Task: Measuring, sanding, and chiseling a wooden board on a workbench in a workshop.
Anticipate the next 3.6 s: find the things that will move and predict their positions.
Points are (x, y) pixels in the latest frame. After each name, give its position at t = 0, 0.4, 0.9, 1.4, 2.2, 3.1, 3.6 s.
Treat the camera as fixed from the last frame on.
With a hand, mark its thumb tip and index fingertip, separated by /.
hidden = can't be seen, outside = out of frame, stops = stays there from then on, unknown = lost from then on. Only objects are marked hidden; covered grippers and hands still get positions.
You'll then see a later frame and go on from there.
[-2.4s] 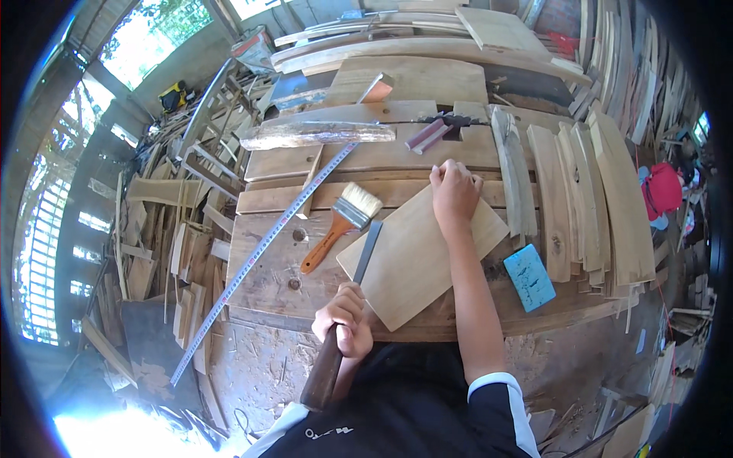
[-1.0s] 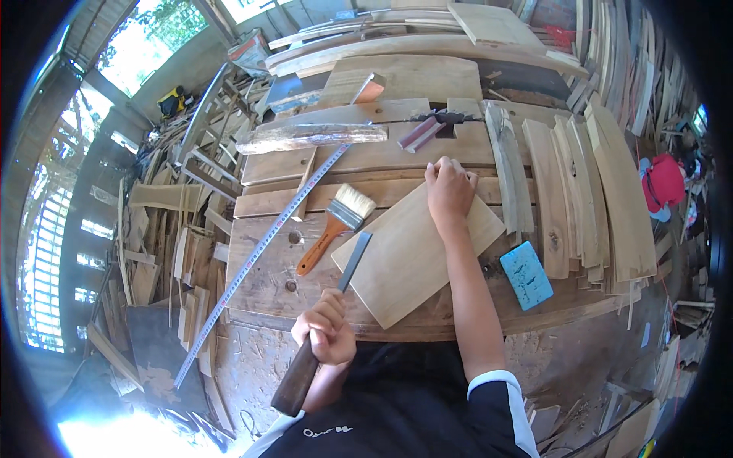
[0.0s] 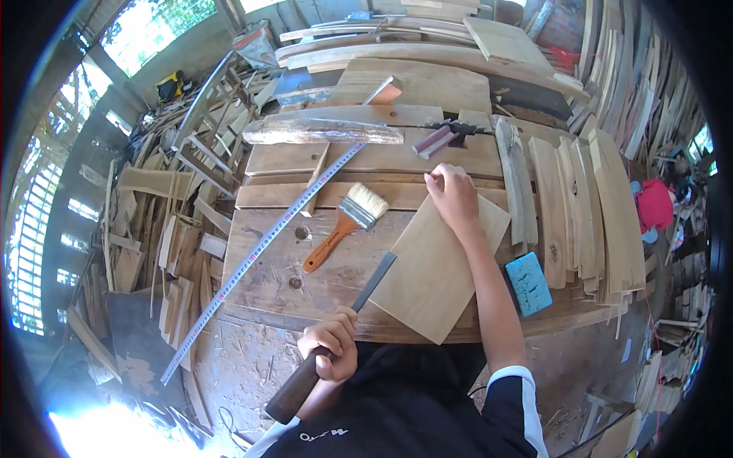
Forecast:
chisel with dark wooden handle: (336, 330) (335, 337) (344, 330) (339, 335) (332, 340) (369, 325) (370, 333)
left hand: (320, 364)/(338, 352) (319, 371)/(338, 358) (335, 372)/(346, 353) (315, 378)/(338, 358) (301, 381)/(328, 358) (371, 374)/(375, 351) (373, 372)/(376, 356)
right hand: (426, 178)/(436, 180) (427, 178)/(436, 182) (425, 179)/(434, 181) (426, 179)/(435, 181) (423, 181)/(431, 181) (440, 170)/(445, 173) (439, 170)/(444, 171)

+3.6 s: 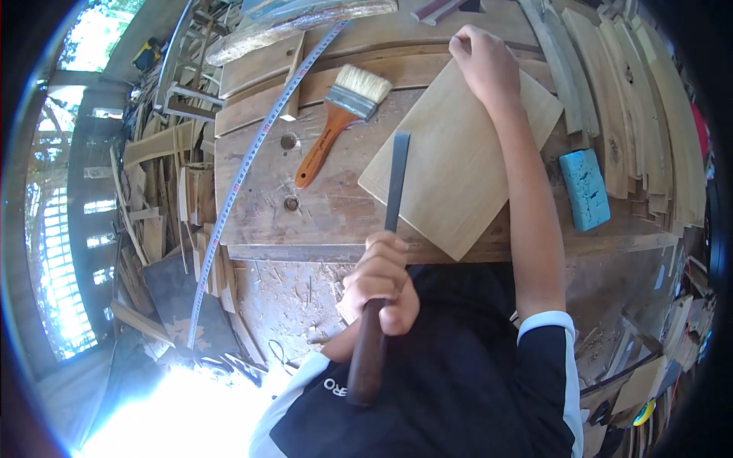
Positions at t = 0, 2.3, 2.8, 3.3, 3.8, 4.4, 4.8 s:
chisel with dark wooden handle: (385, 259) (395, 248) (384, 234) (379, 220) (361, 246) (364, 241) (370, 235)
light rectangular wooden board: (459, 155) (457, 144) (456, 141) (453, 141) (452, 141) (457, 137) (470, 142)
left hand: (391, 317)/(398, 289) (413, 267)/(409, 261) (393, 251)/(394, 252) (397, 231)/(394, 233) (359, 283)/(368, 268) (367, 267)/(373, 258) (361, 300)/(375, 254)
right hand: (455, 39)/(462, 42) (471, 36)/(484, 24) (475, 35)/(487, 26) (475, 40)/(483, 36) (466, 38)/(472, 31) (472, 41)/(476, 36) (462, 41)/(465, 35)

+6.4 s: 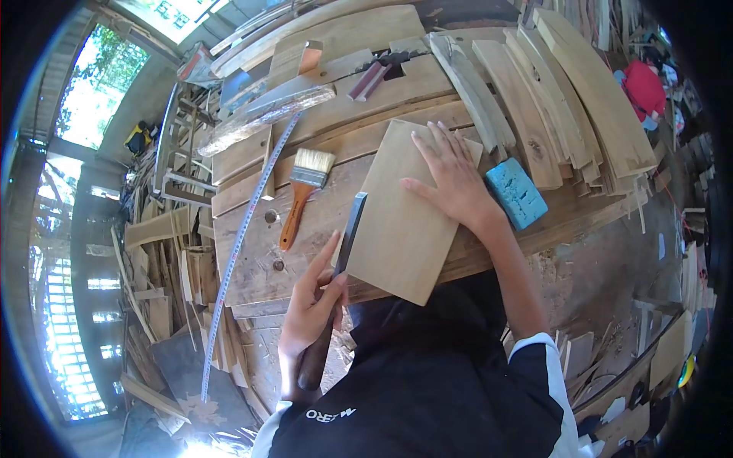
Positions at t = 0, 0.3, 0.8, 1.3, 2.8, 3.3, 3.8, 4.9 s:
chisel with dark wooden handle: (333, 289) (331, 305) (329, 340) (335, 340) (331, 338) (333, 335) (335, 334) (338, 319)
left hand: (343, 281)/(338, 241) (343, 286)/(336, 245) (353, 326)/(342, 284) (350, 337)/(345, 292) (344, 338)/(343, 298) (346, 336)/(344, 296) (347, 335)/(345, 296) (348, 323)/(347, 282)
right hand: (405, 179)/(419, 129) (405, 169)/(406, 124) (319, 97)/(327, 95) (331, 84)/(341, 96) (326, 100)/(336, 103) stops

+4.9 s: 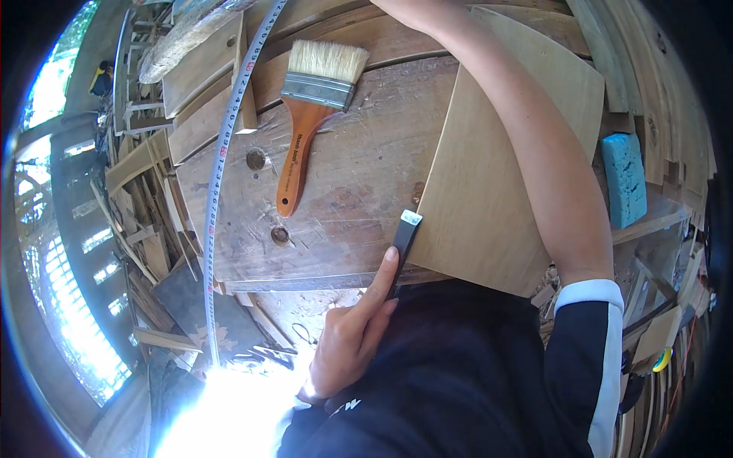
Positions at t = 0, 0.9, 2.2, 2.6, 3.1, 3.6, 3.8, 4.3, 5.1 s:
chisel with dark wooden handle: (374, 307) (370, 305) (368, 303) (369, 297) (375, 292) (372, 304) (379, 307) (387, 321) (374, 320)
light rectangular wooden board: (508, 152) (508, 152) (508, 152) (508, 152) (508, 152) (508, 152) (508, 152) (508, 152) (470, 136)
left hand: (386, 307)/(384, 253) (385, 304)/(385, 246) (387, 297)/(386, 240) (386, 290)/(383, 233) (393, 288)/(389, 230) (393, 288)/(383, 233) (399, 289)/(388, 234) (406, 283)/(389, 228) (381, 258)/(356, 201)
right hand: outside outside outside outside outside outside outside (382, 75)/(376, 66) (367, 83)/(366, 72)

